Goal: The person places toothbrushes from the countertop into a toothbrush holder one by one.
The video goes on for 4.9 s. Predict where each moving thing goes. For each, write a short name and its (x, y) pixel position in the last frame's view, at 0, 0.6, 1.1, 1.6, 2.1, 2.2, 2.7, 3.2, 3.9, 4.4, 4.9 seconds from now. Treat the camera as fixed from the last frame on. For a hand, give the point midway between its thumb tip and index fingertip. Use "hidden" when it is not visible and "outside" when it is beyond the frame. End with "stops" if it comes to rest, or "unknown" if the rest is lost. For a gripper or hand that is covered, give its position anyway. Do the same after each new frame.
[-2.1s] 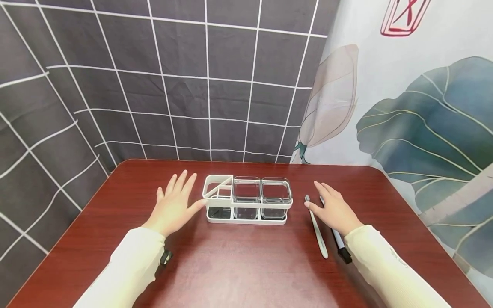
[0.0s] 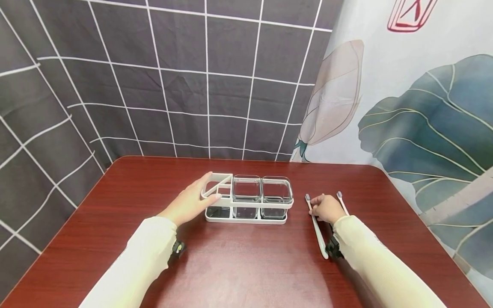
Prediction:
pale green toothbrush: (317, 227) (316, 227) (316, 221) (315, 212) (314, 197) (314, 194) (304, 185) (288, 179) (264, 163) (250, 154) (232, 159)
right hand: (316, 209) (313, 211) (314, 202) (313, 191) (315, 175) (315, 172) (305, 161) (290, 156) (270, 141) (259, 135) (237, 144)

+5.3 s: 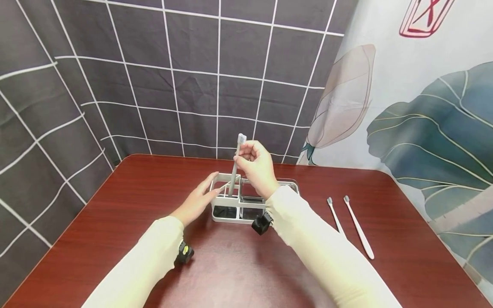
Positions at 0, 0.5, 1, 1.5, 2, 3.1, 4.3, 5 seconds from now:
pale green toothbrush: (235, 168) (231, 180) (230, 186) stops
right hand: (239, 154) (234, 166) (232, 173) (230, 177) (228, 178) (243, 176) (301, 177) (322, 183)

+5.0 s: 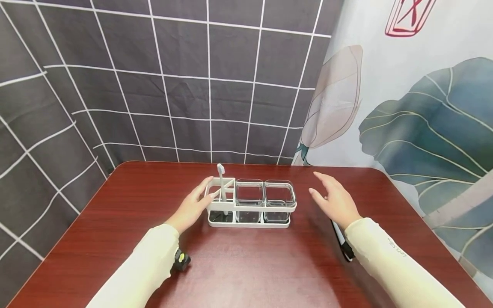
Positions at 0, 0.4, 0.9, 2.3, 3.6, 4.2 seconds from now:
light blue toothbrush: (337, 231) (337, 231) (337, 231) (336, 228) (337, 226) (336, 218)
right hand: (316, 182) (324, 190) (328, 193) (333, 212) (332, 209) (330, 197)

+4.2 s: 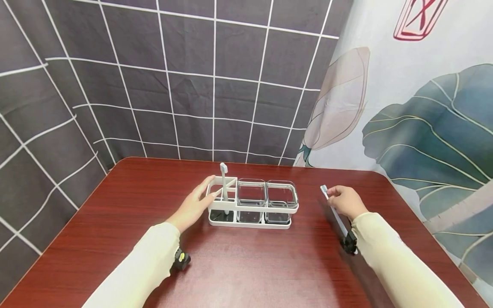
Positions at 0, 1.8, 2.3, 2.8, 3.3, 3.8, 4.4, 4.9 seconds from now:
light blue toothbrush: (339, 221) (325, 176) (312, 165) (292, 157) (273, 155) (256, 157) (240, 165) (234, 175)
right hand: (332, 199) (327, 154) (321, 142) (304, 137) (287, 136) (269, 138) (248, 148) (238, 158)

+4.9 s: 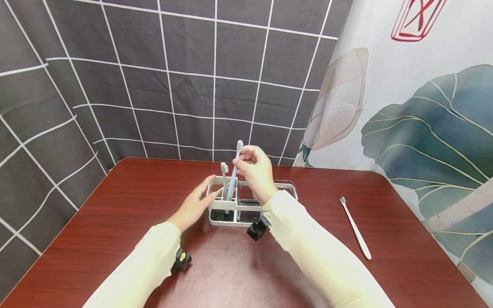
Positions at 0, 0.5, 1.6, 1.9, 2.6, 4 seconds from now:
light blue toothbrush: (234, 175) (232, 183) (233, 189) stops
right hand: (238, 157) (236, 169) (236, 179) (235, 179) (247, 174) (308, 176)

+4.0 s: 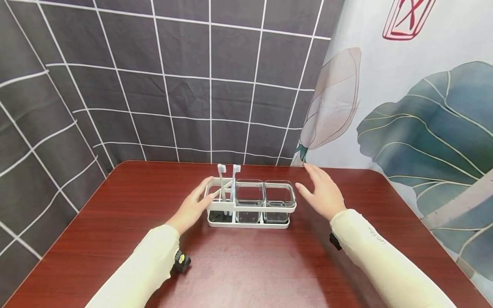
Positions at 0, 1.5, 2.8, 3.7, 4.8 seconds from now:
light pink toothbrush: (353, 227) (353, 227) (354, 226) (353, 225) (351, 212)
right hand: (305, 175) (344, 193) (350, 208) (347, 210) (348, 189)

